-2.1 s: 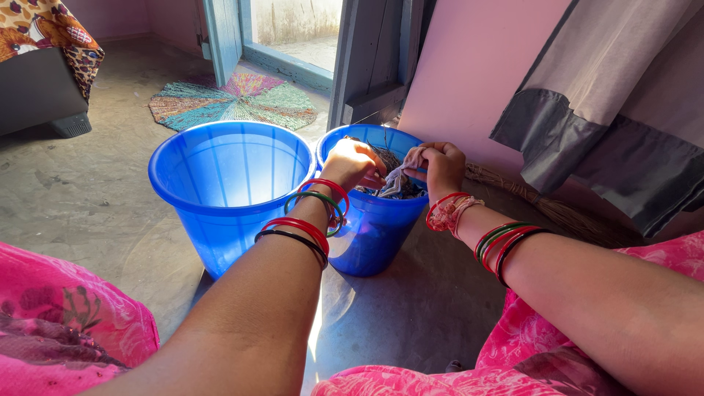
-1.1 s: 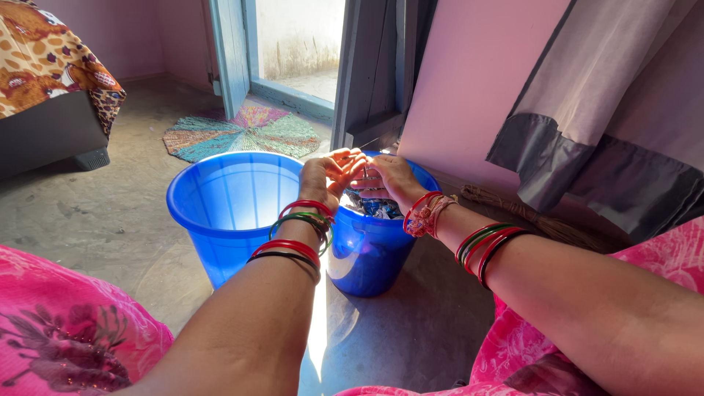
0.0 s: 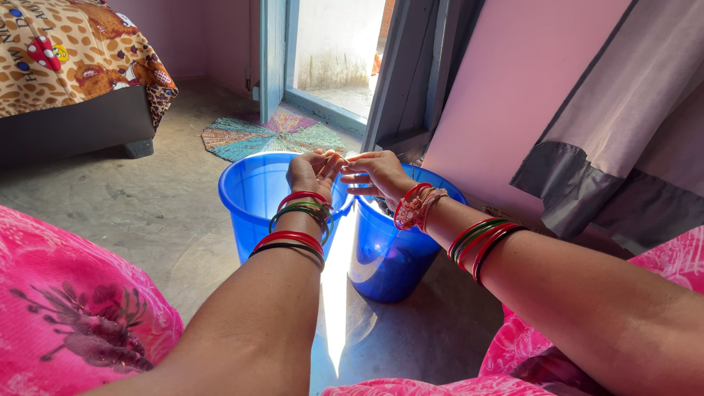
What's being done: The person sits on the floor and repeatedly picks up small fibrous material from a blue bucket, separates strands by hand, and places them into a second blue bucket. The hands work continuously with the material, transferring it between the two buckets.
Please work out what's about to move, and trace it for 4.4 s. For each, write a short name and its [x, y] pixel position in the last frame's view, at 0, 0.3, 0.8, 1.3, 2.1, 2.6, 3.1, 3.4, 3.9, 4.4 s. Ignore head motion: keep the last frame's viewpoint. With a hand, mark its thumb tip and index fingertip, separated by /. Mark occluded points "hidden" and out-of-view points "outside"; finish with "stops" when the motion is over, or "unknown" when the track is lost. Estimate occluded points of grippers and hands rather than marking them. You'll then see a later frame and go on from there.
left hand: [319, 159]/[319, 152] [312, 169]/[313, 168] [305, 171]/[307, 173] [303, 169]/[298, 174] [317, 163]/[316, 166] [359, 152]/[353, 155] [398, 167]/[396, 168] [412, 179]/[407, 179] [418, 182]/[405, 196] [418, 184]/[412, 201]
right hand: [350, 161]/[344, 162] [341, 174]/[338, 170] [345, 183]/[336, 173] [341, 180]/[335, 173] [351, 175]/[347, 169] [376, 172]/[366, 166] [405, 185]/[397, 182] [418, 187]/[411, 186] [439, 212]/[433, 203] [445, 223]/[441, 219]

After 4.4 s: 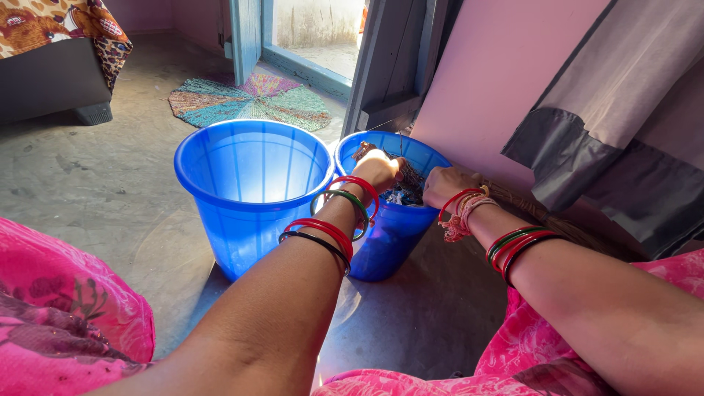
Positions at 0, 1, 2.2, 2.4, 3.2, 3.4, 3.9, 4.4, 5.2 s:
tan fibrous husk piece: hidden [399, 165] [388, 143] [385, 141] [380, 121] [361, 119] [314, 122] [287, 140] [291, 149]
left hand: [405, 160]/[398, 179] [404, 196]/[390, 185] [381, 137]/[384, 138] [371, 138]/[380, 141] [369, 125]/[372, 124] [351, 113]/[359, 115] [304, 124]/[313, 120] [274, 138]/[280, 136] [279, 158]/[276, 157]
right hand: [433, 203]/[429, 198] [409, 149]/[398, 150] [402, 152]/[395, 161] [406, 152]/[394, 162] [398, 124]/[388, 132] [382, 119]/[373, 124] [332, 129]/[323, 136] [298, 159]/[302, 166] [290, 195]/[294, 174]

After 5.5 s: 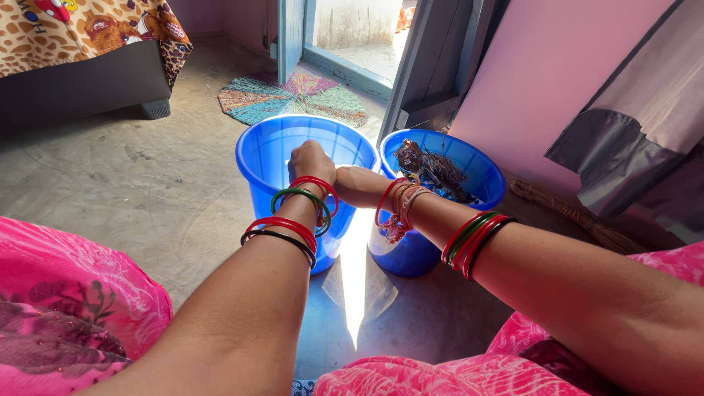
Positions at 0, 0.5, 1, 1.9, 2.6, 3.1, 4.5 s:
tan fibrous husk piece: [307, 144] [282, 147] [278, 146] hidden hidden hidden hidden
left hand: [318, 155]/[314, 154] [318, 153]/[312, 151] [316, 147]/[318, 149] [320, 154]/[315, 140] [326, 158]/[312, 144] [332, 156]/[325, 118] [392, 153]/[370, 111]
right hand: [329, 187]/[338, 192] [332, 184]/[341, 190] [331, 183]/[340, 190] [331, 185]/[343, 190] [335, 170]/[336, 144] [341, 145]/[355, 122] [382, 155]/[387, 135]

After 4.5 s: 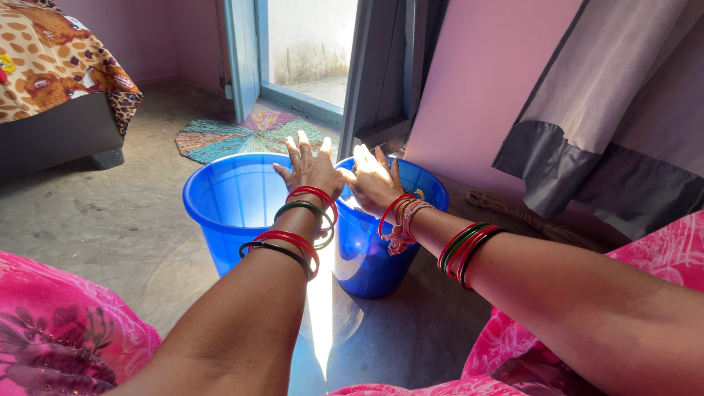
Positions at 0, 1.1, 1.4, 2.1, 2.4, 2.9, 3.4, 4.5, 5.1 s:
small shiny white scrap: hidden hidden hidden hidden hidden hidden [379, 208] [369, 173] [358, 154]
left hand: [353, 177]/[328, 139] [372, 205]/[382, 175] [376, 209]/[373, 193] [381, 211]/[371, 213] [381, 212]/[370, 213] [381, 208]/[373, 199] [373, 200]/[376, 194] [358, 169]/[363, 165] [348, 150]/[354, 148]
right hand: [344, 180]/[348, 160] [389, 183]/[400, 175] [398, 206]/[397, 191] [390, 217]/[386, 213] [390, 216]/[390, 216] [390, 215]/[388, 211] [385, 210]/[382, 204] [374, 175]/[375, 170] [362, 152]/[361, 148]

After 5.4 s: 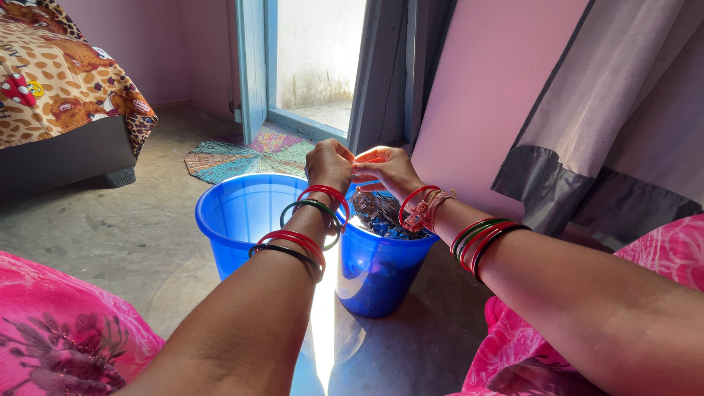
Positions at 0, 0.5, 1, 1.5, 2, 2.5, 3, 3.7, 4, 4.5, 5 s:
small shiny white scrap: [353, 165] [337, 165] [323, 172] [308, 177] [295, 189] [293, 196] hidden hidden hidden hidden hidden
left hand: [350, 162]/[350, 161] [332, 160]/[336, 160] [312, 168]/[321, 168] [295, 175]/[306, 171] [283, 184]/[292, 183] [285, 192]/[286, 192] [274, 193]/[275, 194] [295, 193]/[293, 189] [305, 197]/[302, 182] [334, 196]/[323, 182] [356, 195]/[345, 184]
right hand: [355, 165]/[356, 160] [340, 166]/[341, 160] [325, 177]/[325, 167] [324, 195]/[311, 176] [306, 203]/[297, 188] [298, 210]/[296, 190] [301, 222]/[294, 192] [307, 221]/[296, 184] [311, 213]/[305, 177] [334, 193]/[329, 178] [353, 194]/[347, 180]

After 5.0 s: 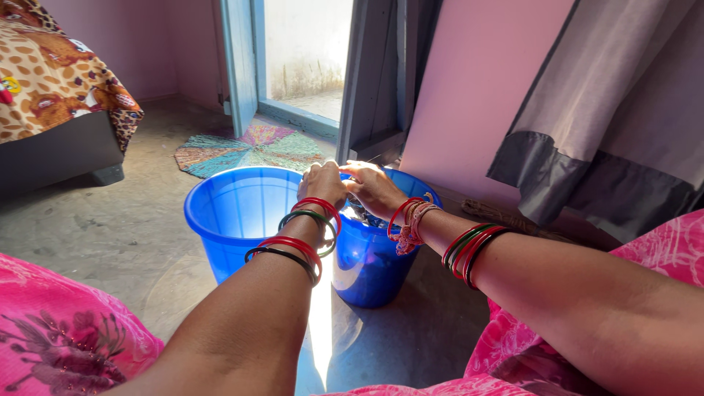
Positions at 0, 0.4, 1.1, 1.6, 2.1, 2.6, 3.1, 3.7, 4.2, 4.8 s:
left hand: [347, 183]/[335, 173] [359, 189]/[360, 178] [378, 206]/[375, 201] [379, 215]/[376, 214] [378, 217]/[378, 220] [376, 219]/[376, 223] [376, 218]/[376, 221] [378, 215]/[377, 214] [370, 215]/[370, 214] [365, 203]/[367, 200]
right hand: [344, 183]/[337, 169] [366, 187]/[363, 176] [384, 198]/[385, 198] [398, 214]/[394, 208] [399, 210]/[392, 211] [405, 202]/[396, 198] [403, 201]/[395, 196] [406, 201]/[397, 195] [407, 200]/[399, 193] [414, 192]/[402, 189]

